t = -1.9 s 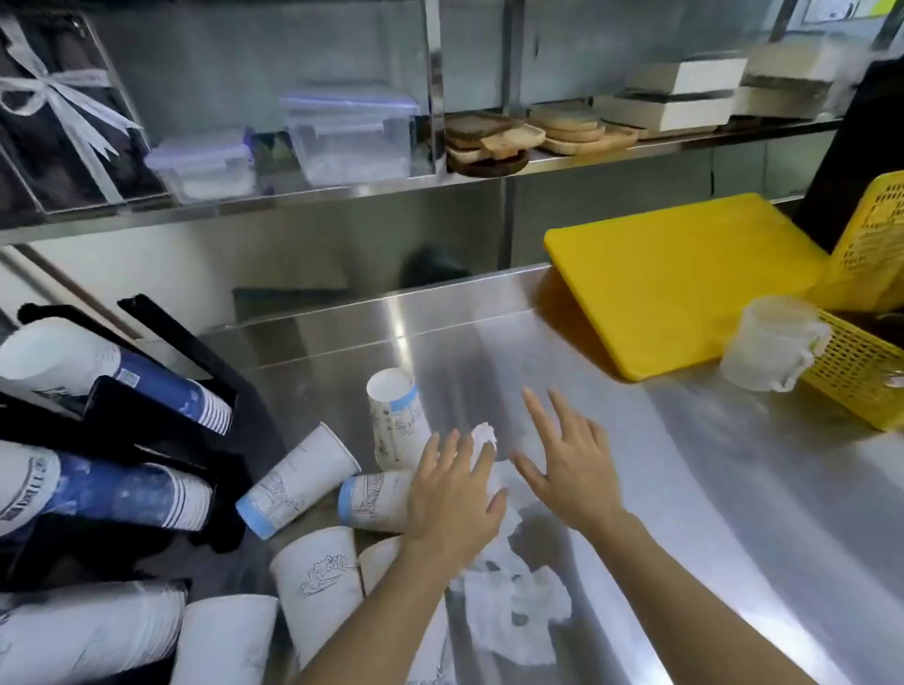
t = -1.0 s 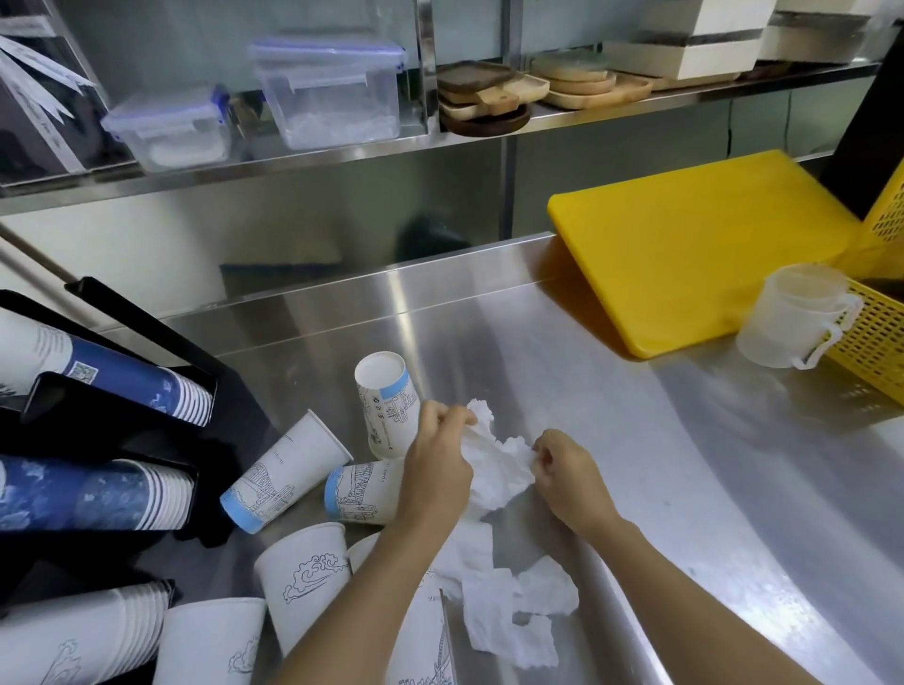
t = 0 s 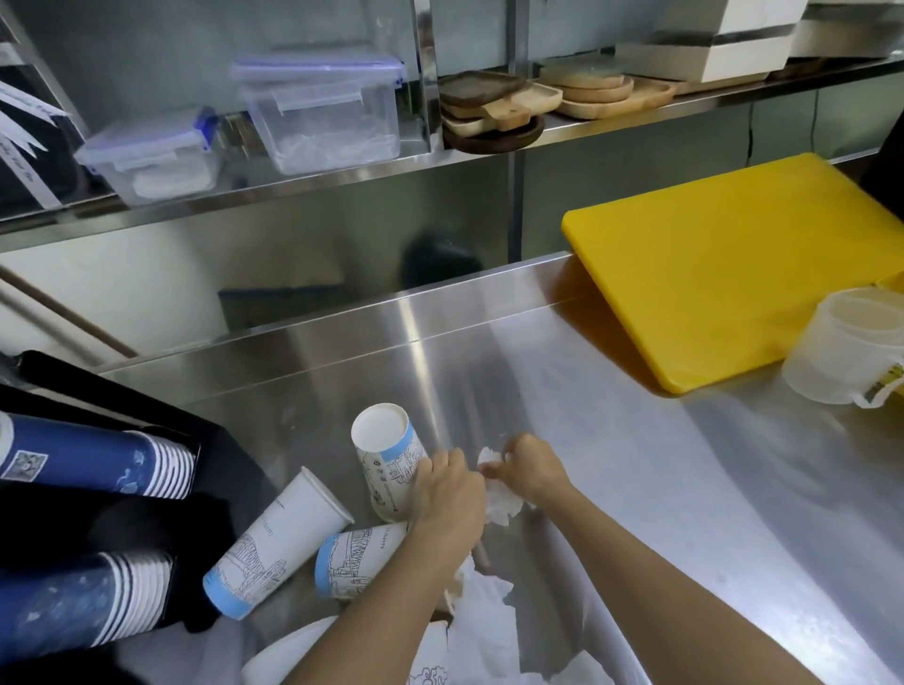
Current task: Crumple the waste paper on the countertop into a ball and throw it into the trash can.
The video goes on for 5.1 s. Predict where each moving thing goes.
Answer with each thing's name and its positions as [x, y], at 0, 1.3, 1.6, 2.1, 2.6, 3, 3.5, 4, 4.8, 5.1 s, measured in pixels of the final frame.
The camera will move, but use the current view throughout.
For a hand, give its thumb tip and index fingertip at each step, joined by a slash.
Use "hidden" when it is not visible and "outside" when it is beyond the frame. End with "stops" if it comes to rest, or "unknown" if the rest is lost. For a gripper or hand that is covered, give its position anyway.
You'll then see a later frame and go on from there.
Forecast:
white waste paper: [497, 497] outside outside [525, 680] [539, 657] outside hidden hidden hidden hidden
left hand: [465, 489]/[470, 473] [518, 657]/[524, 599] outside/[515, 598] [500, 657]/[509, 612] [545, 563]/[530, 554] [324, 683]/outside unknown
right hand: [476, 462]/[505, 471] [527, 510]/[562, 516] outside/[563, 616] outside/[532, 641] [530, 568]/[515, 559] outside unknown

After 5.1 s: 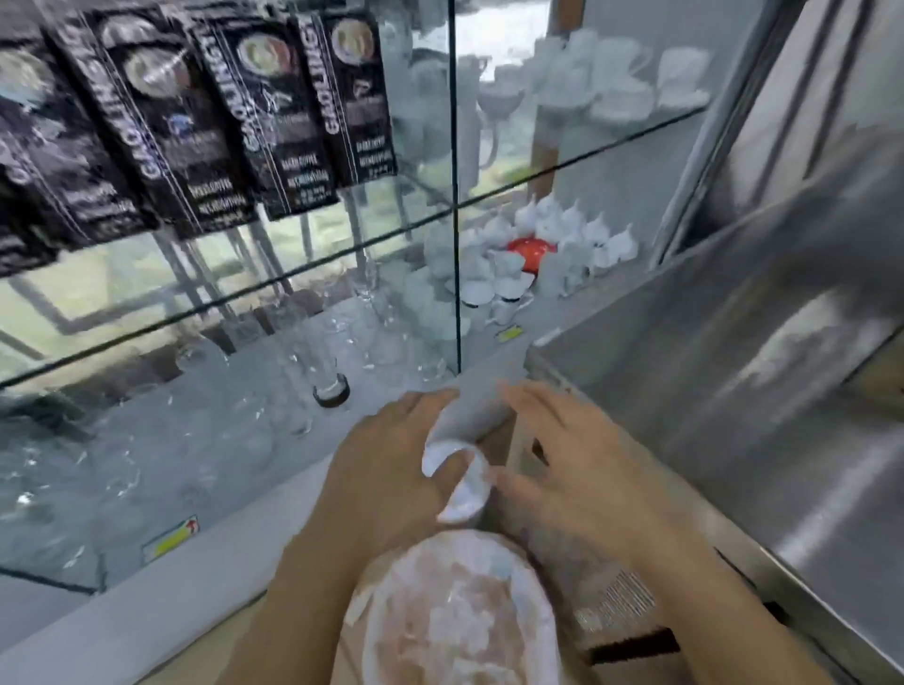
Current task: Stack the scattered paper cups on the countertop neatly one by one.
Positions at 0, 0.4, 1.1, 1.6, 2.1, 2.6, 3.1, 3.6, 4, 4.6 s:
left hand: [474, 450]/[468, 385] outside/[845, 264] outside outside outside outside unknown
right hand: [482, 466]/[494, 384] [896, 365]/outside outside outside outside outside outside outside outside outside

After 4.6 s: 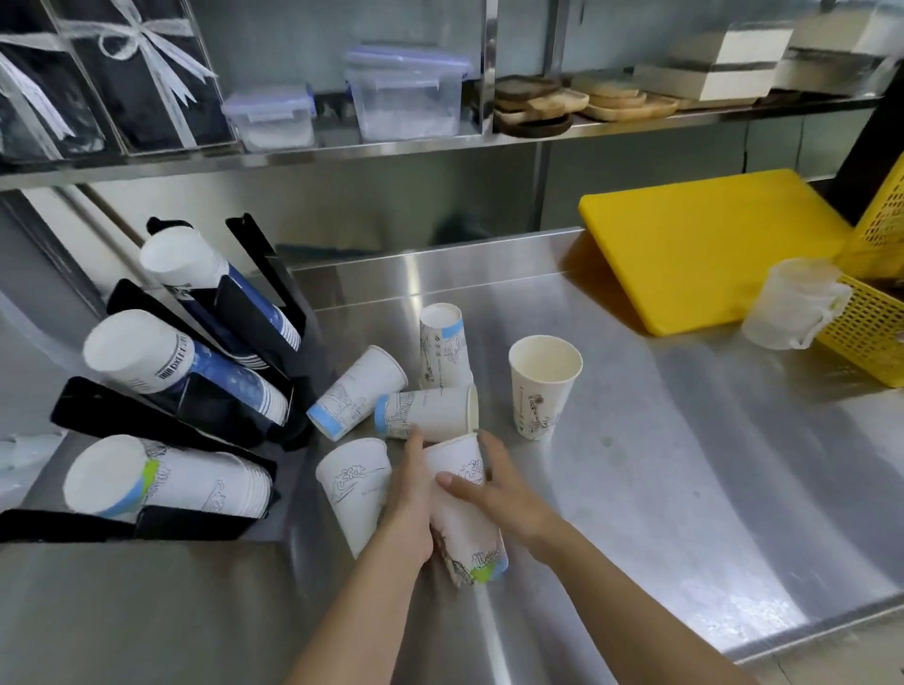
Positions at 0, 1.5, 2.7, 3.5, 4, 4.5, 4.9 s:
paper cup with green and blue base: [466, 511] [542, 351] [543, 369] [543, 369] hidden hidden hidden
paper cup with blue base: [356, 491] [356, 491] [356, 440] [553, 324] [541, 348] stops
paper cup with blue base: [427, 412] [427, 412] [427, 412] [427, 412] [427, 412] [445, 407] [444, 380]
left hand: [421, 419]/[458, 445] [502, 339]/[498, 328] [309, 366]/[365, 373] [514, 295]/[537, 297] [499, 329]/[514, 339] [424, 391]/[409, 384] [401, 375]/[403, 377]
right hand: [436, 474]/[460, 429] [542, 343]/[554, 323] [355, 363]/[348, 369] [571, 291]/[577, 267] [539, 323]/[553, 301] [453, 408]/[474, 383] [433, 385]/[444, 393]

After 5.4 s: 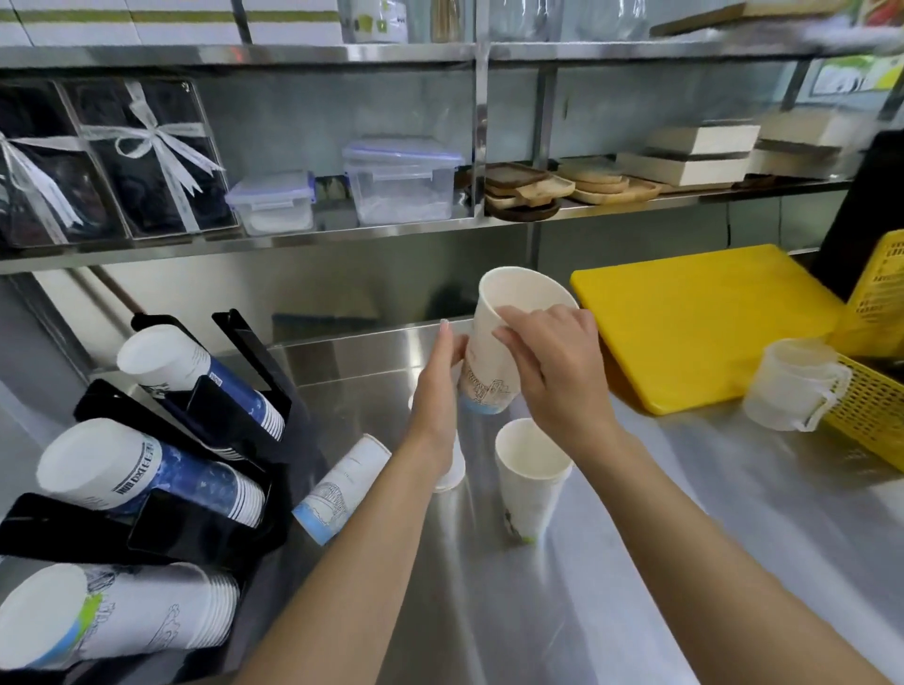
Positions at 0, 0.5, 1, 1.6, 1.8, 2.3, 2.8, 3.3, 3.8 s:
paper cup with green and blue base: [531, 491] [531, 491] [531, 491] [531, 491] [531, 491] [531, 491] [531, 491] [538, 498] [526, 456]
paper cup with blue base: [506, 342] [535, 440] [543, 445] [543, 445] [543, 445] [543, 445] [543, 445] hidden hidden
paper cup with blue base: [342, 489] [342, 489] [342, 489] [364, 470] [356, 528] [380, 395] [547, 369] [534, 440] [525, 451]
left hand: [450, 323]/[501, 341] [502, 422]/[527, 427] [463, 411]/[474, 413] [348, 462]/[336, 469] [347, 463]/[352, 493] [337, 331]/[384, 341] [506, 319]/[552, 327] [504, 421]/[499, 414] [492, 410]/[527, 428]
right hand: [506, 327]/[504, 316] [520, 456]/[516, 458] [465, 417]/[469, 425] [363, 486]/[390, 452] [360, 485]/[377, 486] [373, 337]/[407, 298] [574, 316]/[569, 301] [556, 410]/[545, 408] [552, 398]/[527, 419]

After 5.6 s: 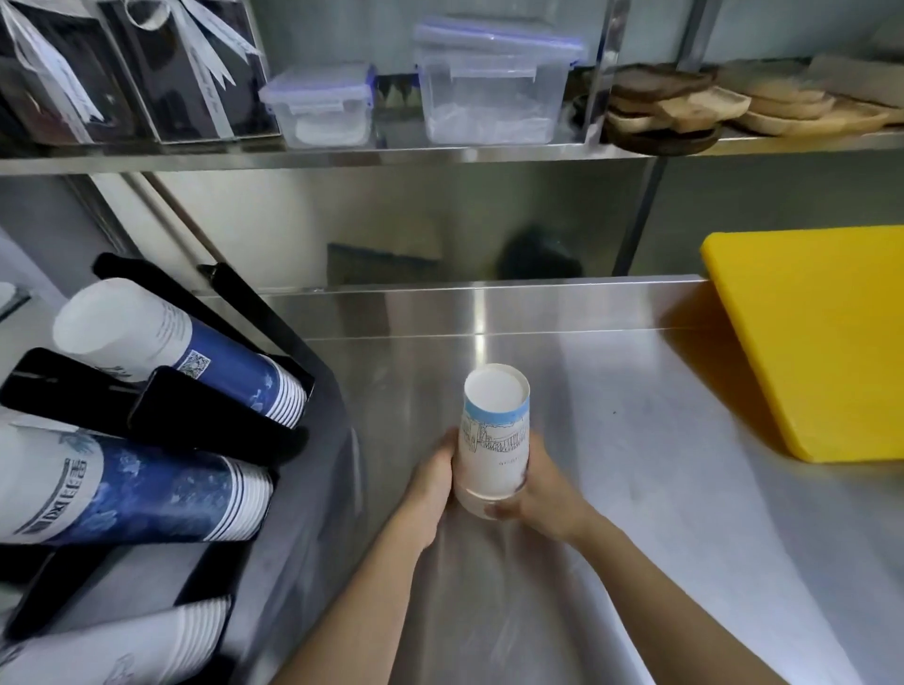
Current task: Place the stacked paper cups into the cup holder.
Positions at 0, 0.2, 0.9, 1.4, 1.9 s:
paper cup with blue base: [493, 438] [494, 436] [460, 405] [112, 335] hidden
left hand: [458, 430]/[476, 447] [450, 454]/[468, 463] [412, 402]/[444, 410] outside/[85, 381] unknown
right hand: [489, 509]/[483, 437] [487, 511]/[500, 430] [442, 504]/[449, 423] [118, 602]/[139, 424] unknown

